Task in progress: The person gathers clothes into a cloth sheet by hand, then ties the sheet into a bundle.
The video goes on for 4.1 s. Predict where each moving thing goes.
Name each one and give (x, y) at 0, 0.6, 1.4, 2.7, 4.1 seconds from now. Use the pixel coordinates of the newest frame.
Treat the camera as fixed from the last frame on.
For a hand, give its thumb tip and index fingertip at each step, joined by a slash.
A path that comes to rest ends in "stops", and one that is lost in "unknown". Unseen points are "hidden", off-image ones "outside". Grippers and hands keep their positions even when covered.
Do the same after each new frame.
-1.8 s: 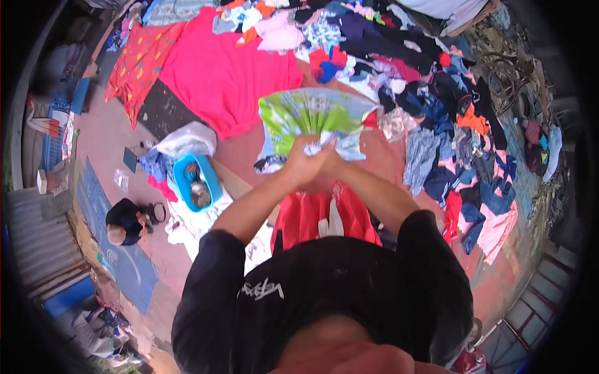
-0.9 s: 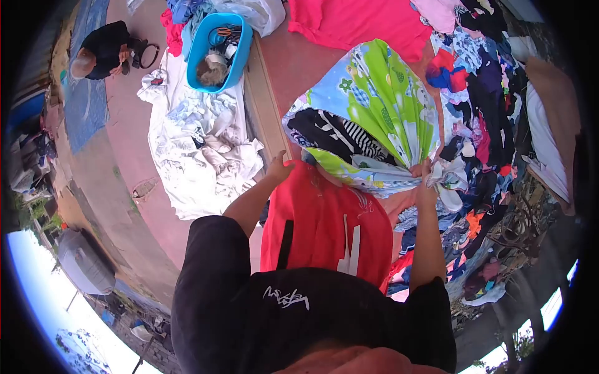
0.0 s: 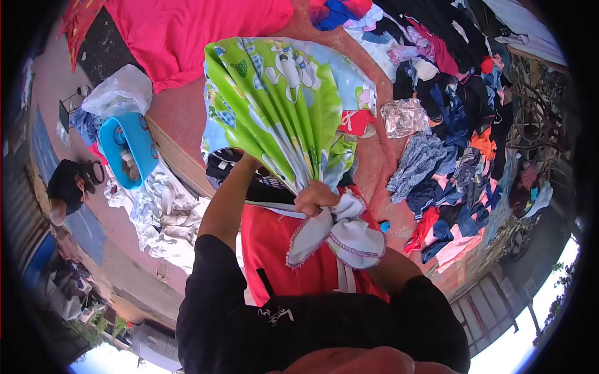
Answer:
green and blue cartoon-print sheet bundle of clothes: (288, 114) (356, 130) (297, 122) (316, 114) (234, 181)
left hand: (275, 143)/(273, 124) (289, 211)/(290, 203) (166, 194)/(174, 218) (156, 182)/(163, 198) (274, 244)/(269, 241)
right hand: (305, 211)/(306, 214) (268, 255)/(276, 241) (313, 153)/(305, 142) (392, 153)/(393, 146) (308, 231)/(315, 212)

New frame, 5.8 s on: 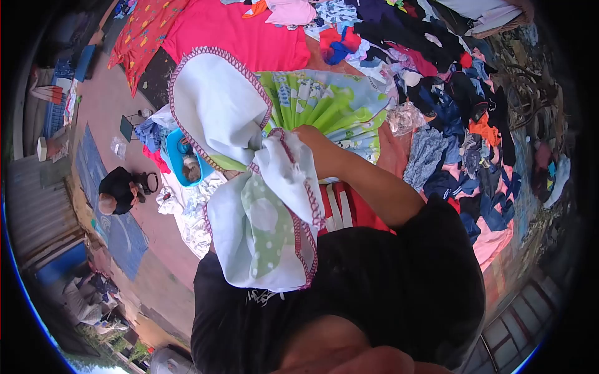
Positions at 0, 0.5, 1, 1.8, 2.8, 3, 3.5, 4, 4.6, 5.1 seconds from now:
green and blue cartoon-print sheet bundle of clothes: (318, 117) (324, 115) (319, 112) (316, 114) (301, 112) (300, 114) (299, 106) (306, 117) (306, 123) (310, 119)
left hand: (299, 162)/(299, 140) (335, 140)/(335, 119) (327, 154)/(317, 131) (306, 133)/(315, 143) (317, 143)/(312, 138) (320, 144)/(317, 136) (320, 137)/(317, 129) (299, 152)/(298, 148) (308, 152)/(316, 153) (320, 148)/(318, 151)
right hand: (279, 168)/(277, 152) (330, 146)/(322, 144) (322, 150)/(322, 140) (339, 148)/(330, 147) (320, 131)/(318, 117) (340, 128)/(339, 121) (280, 113)/(282, 114) (383, 106)/(393, 107) (307, 146)/(305, 148) (349, 138)/(343, 137)

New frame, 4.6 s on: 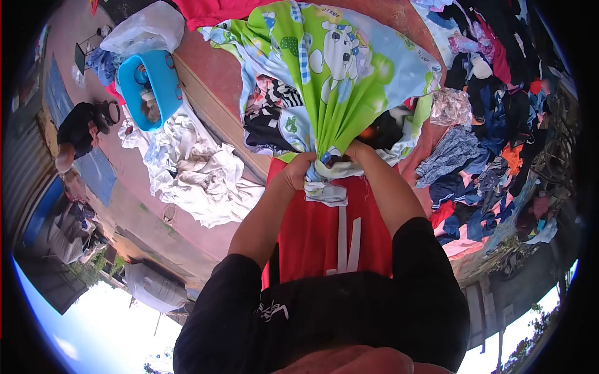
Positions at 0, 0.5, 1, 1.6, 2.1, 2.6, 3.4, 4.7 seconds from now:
green and blue cartoon-print sheet bundle of clothes: (332, 93) (338, 81) (338, 85) (326, 91) (349, 92) (340, 86) (336, 80) (357, 91)
left hand: (324, 153)/(335, 158) (344, 149)/(339, 146) (314, 133)/(307, 141) (290, 153)/(291, 151) (323, 152)/(321, 137) (297, 141)/(299, 140) (338, 125)/(328, 126) (325, 117)/(322, 112)
right hand: (324, 133)/(318, 131) (390, 137)/(380, 128) (409, 92)/(404, 86) (432, 112)/(427, 105) (289, 203)/(277, 172) (329, 126)/(332, 123) (342, 124)/(345, 121) (354, 145)/(362, 133)

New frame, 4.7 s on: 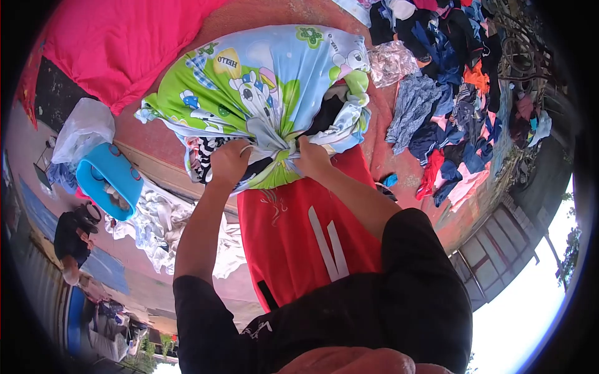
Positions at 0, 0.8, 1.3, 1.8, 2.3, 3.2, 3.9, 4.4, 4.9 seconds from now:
green and blue cartoon-print sheet bundle of clothes: (273, 105) (316, 84) (355, 72) (335, 86) (334, 80) (241, 107) (223, 115) (213, 116) (200, 136)
left hand: (250, 149)/(246, 145) (362, 136)/(358, 124) (404, 160)/(403, 160) (425, 33)/(408, 14) (350, 118)/(334, 119) (267, 157)/(261, 145) (150, 136)/(142, 132) (142, 164)/(142, 163) (204, 218)/(199, 219)
right hand: (298, 158)/(301, 141) (373, 121)/(372, 122) (421, 130)/(423, 115) (468, 91)/(460, 95) (474, 104)/(466, 101) (361, 131)/(369, 127) (252, 106)/(259, 107) (252, 106)/(256, 106) (241, 111)/(250, 108)

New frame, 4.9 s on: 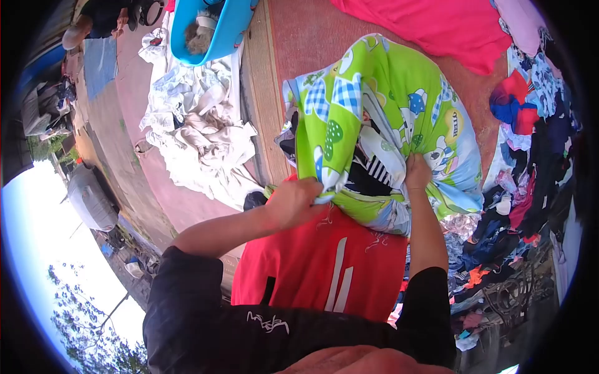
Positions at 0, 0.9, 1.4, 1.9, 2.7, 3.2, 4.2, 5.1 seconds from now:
green and blue cartoon-print sheet bundle of clothes: (386, 136) (369, 137) (382, 137) (419, 174) (451, 211) (459, 223) (435, 190) (442, 188)
left hand: (322, 203)/(316, 197) (214, 71)/(221, 75) (210, 39)/(214, 51) (449, 270)/(435, 269) (410, 248)/(400, 233) (434, 265)/(430, 245) (423, 217)/(413, 207) (415, 226)/(411, 214)
right hand: (410, 154)/(414, 160) (415, 168)/(418, 179) (434, 210)/(429, 220) (383, 238)/(390, 237) (399, 247)/(408, 239) (403, 246)/(399, 248) (413, 190)/(417, 182) (409, 230)/(402, 234)

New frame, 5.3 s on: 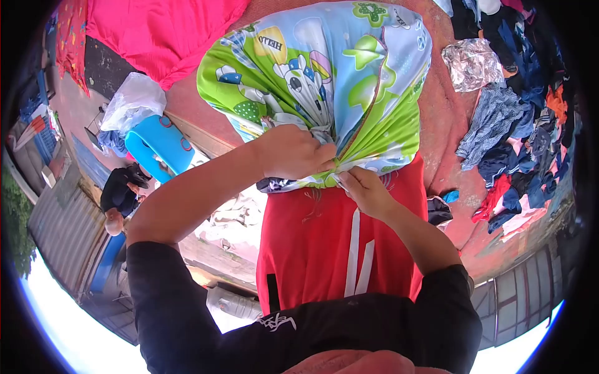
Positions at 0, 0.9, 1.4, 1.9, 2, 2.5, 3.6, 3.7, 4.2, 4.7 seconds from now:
green and blue cartoon-print sheet bundle of clothes: (320, 95) (353, 105) (412, 150) (382, 92) (381, 88) (380, 94) (306, 111) (305, 113) (310, 104) (318, 103)
left hand: (327, 166)/(316, 153) (332, 112)/(341, 114) (277, 212)/(280, 229) (269, 21)/(272, 19) (271, 20)/(271, 21) (297, 23)/(296, 33) (268, 135)/(284, 151) (288, 146)/(300, 163) (339, 152)/(333, 119) (327, 132)/(320, 137)
right hand: (343, 173)/(343, 184) (355, 128)/(347, 134) (344, 262)/(341, 267) (353, 119)/(347, 139) (368, 122)/(361, 142) (425, 172)/(420, 193) (338, 123)/(336, 127) (336, 119)/(335, 120) (336, 128)/(334, 129) (337, 149)/(335, 125)

